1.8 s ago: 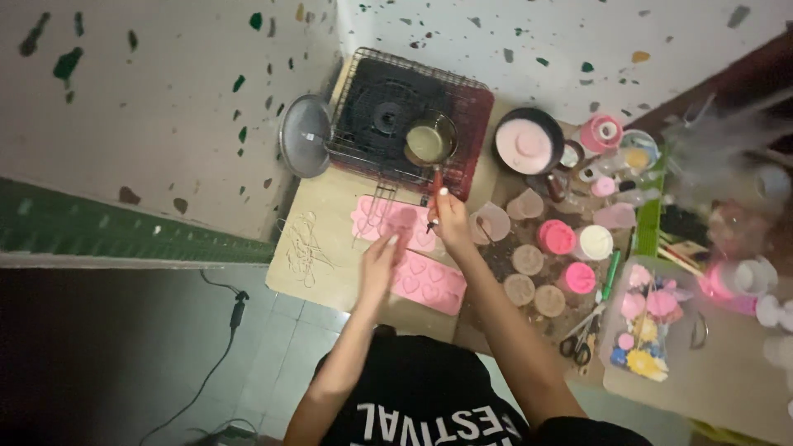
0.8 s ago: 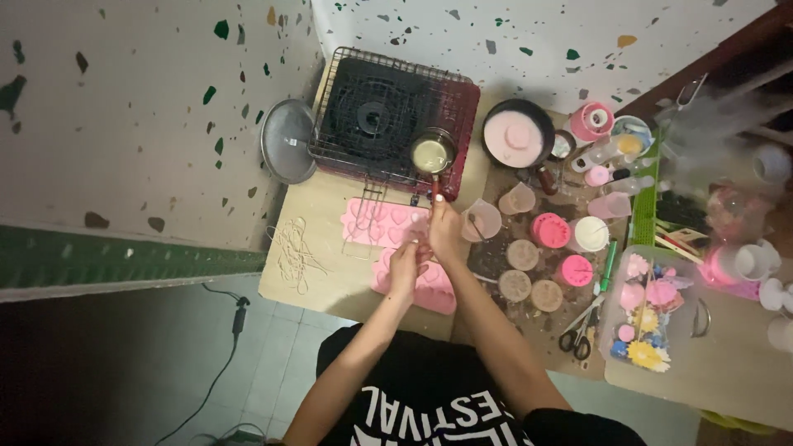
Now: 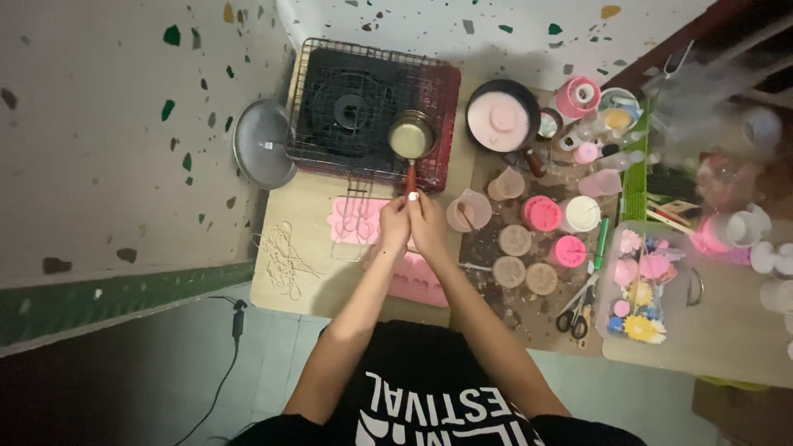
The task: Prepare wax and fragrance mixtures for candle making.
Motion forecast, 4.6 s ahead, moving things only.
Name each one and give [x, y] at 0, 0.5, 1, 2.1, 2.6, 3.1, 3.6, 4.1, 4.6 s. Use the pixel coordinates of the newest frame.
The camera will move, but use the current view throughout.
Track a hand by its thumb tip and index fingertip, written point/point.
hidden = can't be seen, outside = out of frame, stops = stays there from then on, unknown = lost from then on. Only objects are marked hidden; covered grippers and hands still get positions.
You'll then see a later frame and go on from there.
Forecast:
small metal saucepan with wooden handle: [413, 135] [411, 140] [415, 148] [440, 170] [447, 174] stops
thin metal stirring spoon: [465, 216] [470, 220] [477, 227] [449, 171] [451, 179] [448, 186] [454, 190] [449, 189] [448, 196]
left hand: [413, 200]/[418, 199] [407, 199]/[414, 199] [402, 205]/[408, 204] [413, 233]/[419, 237] stops
right hand: [413, 197]/[414, 196] [477, 226]/[482, 224] [482, 241]/[480, 229] [465, 178]/[461, 170] [464, 185]/[462, 177] [462, 195]/[459, 187] [460, 202]/[456, 191] stops

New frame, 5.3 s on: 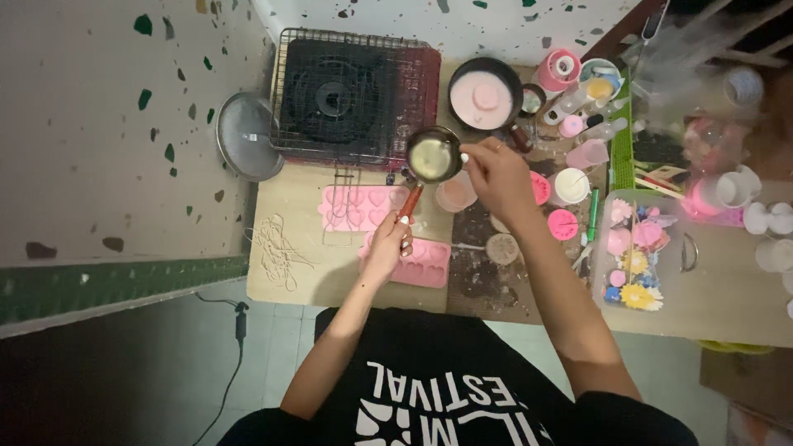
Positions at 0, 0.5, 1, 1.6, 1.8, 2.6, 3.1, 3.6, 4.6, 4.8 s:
thin metal stirring spoon: [455, 154] [437, 160] [435, 162] [441, 148] [445, 152] [442, 153] [433, 158] [438, 165] [455, 140] [451, 153]
right hand: [468, 160]/[462, 149] [454, 168]/[451, 159] [447, 180]/[445, 168] [459, 164]/[454, 151] [465, 161]/[460, 149] [455, 173]/[451, 163] [451, 179]/[447, 166] [452, 186]/[451, 175] [476, 149]/[470, 136] [469, 155]/[466, 147]

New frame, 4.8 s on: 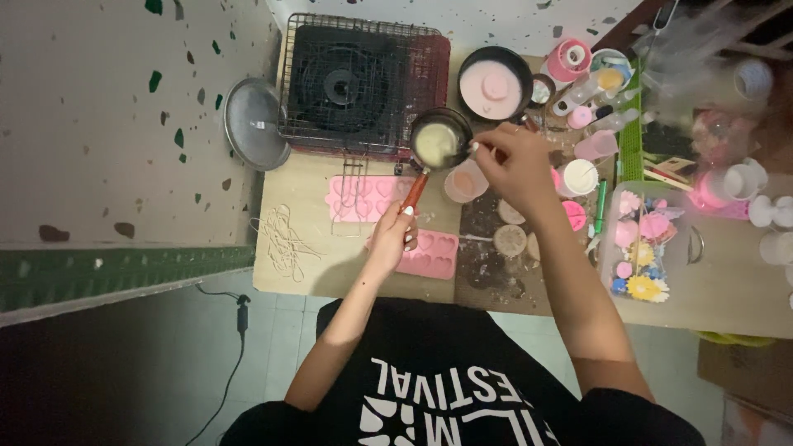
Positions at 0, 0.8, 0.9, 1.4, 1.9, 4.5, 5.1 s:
thin metal stirring spoon: [461, 145] [449, 145] [456, 136] [461, 139] [445, 150] [458, 136] [453, 132]
right hand: [480, 147]/[476, 138] [468, 149]/[466, 141] [472, 146]/[468, 137] [479, 144]/[474, 133] [468, 152]/[465, 143] [623, 373]/[660, 381] [482, 133]/[478, 123]

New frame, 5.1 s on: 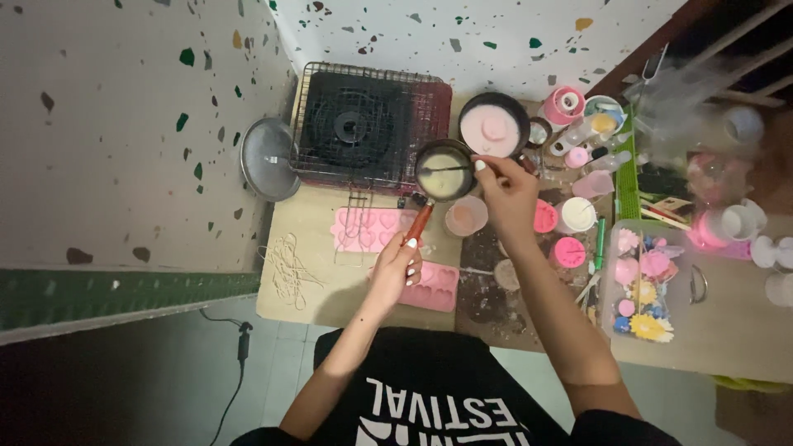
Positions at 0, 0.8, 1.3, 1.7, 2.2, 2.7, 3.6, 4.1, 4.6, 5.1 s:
small metal saucepan with wooden handle: [445, 171] [447, 171] [450, 173] [450, 171] [451, 172] [450, 174] [426, 205] [423, 210] [429, 212] [435, 212]
thin metal stirring spoon: [454, 168] [455, 177] [467, 166] [476, 176] [464, 169] [476, 166] [444, 210] [428, 219] [439, 209] [447, 212]
left hand: [413, 242]/[420, 246] [415, 242]/[423, 245] [416, 242]/[422, 245] [416, 243]/[422, 246] [417, 241]/[424, 246] [414, 243]/[421, 247] [394, 259]/[400, 261] [394, 262]/[402, 263] [396, 263]/[403, 267] [401, 265]/[407, 268]
right hand: [481, 169]/[477, 161] [478, 179]/[476, 171] [496, 170]/[497, 163] [503, 174]/[503, 169] [488, 173]/[488, 164] [503, 168]/[503, 158] [458, 214]/[457, 206] [436, 225]/[433, 219] [451, 210]/[447, 200] [453, 213]/[454, 208]

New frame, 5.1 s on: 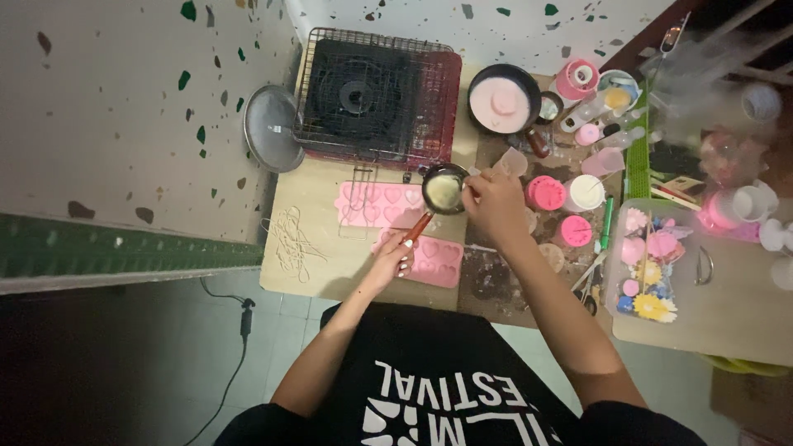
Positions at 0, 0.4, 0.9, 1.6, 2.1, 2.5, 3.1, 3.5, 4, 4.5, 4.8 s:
small metal saucepan with wooden handle: [446, 190] [450, 186] [456, 189] [455, 189] [452, 189] [450, 187] [448, 177] [454, 163] [458, 164] [460, 161] [462, 158]
thin metal stirring spoon: [460, 188] [460, 183] [455, 189] [460, 194] [461, 181] [462, 181] [487, 168] [506, 163] [504, 172] stops
left hand: [409, 242]/[415, 246] [415, 243]/[419, 246] [420, 246]/[424, 249] [419, 245]/[423, 250] [417, 244]/[422, 248] [415, 244]/[421, 246] [417, 234]/[422, 236] [423, 218]/[424, 222] [426, 215]/[427, 217] [427, 212]/[426, 206] [426, 211]/[427, 197]
right hand: [466, 189]/[467, 184] [466, 187]/[468, 183] [468, 187]/[467, 181] [467, 190]/[469, 183] [475, 181]/[475, 174] [474, 182]/[475, 176] [506, 169]/[506, 164] [535, 170]/[525, 173] [528, 179]/[519, 184] stops

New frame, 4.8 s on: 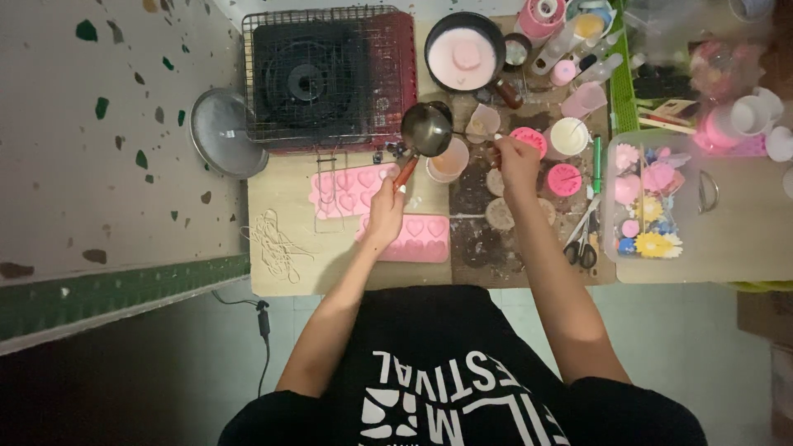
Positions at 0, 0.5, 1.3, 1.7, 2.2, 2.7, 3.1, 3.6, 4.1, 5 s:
small metal saucepan with wooden handle: [426, 129] [430, 125] [436, 123] [437, 123] [440, 127] [449, 138] [449, 137] [383, 101] [299, 79] [278, 78]
thin metal stirring spoon: [473, 136] [474, 136] [475, 139] [477, 139] [478, 141] [482, 151] [486, 155] [453, 167] [453, 168] [431, 155]
left hand: [398, 191]/[397, 176] [401, 187]/[399, 173] [402, 187]/[399, 171] [402, 188]/[400, 170] [403, 190]/[401, 174] [405, 197]/[404, 188] [405, 198]/[404, 186] [371, 169]/[378, 169] [299, 137]/[309, 141] [362, 208]/[359, 200]
right hand: [501, 140]/[491, 145] [500, 139]/[490, 147] [497, 141]/[490, 149] [497, 141]/[490, 148] [497, 144]/[490, 150] [501, 157]/[494, 159] [506, 160]/[502, 157] [458, 176]/[463, 172] [458, 166]/[466, 165] [439, 157]/[442, 153]

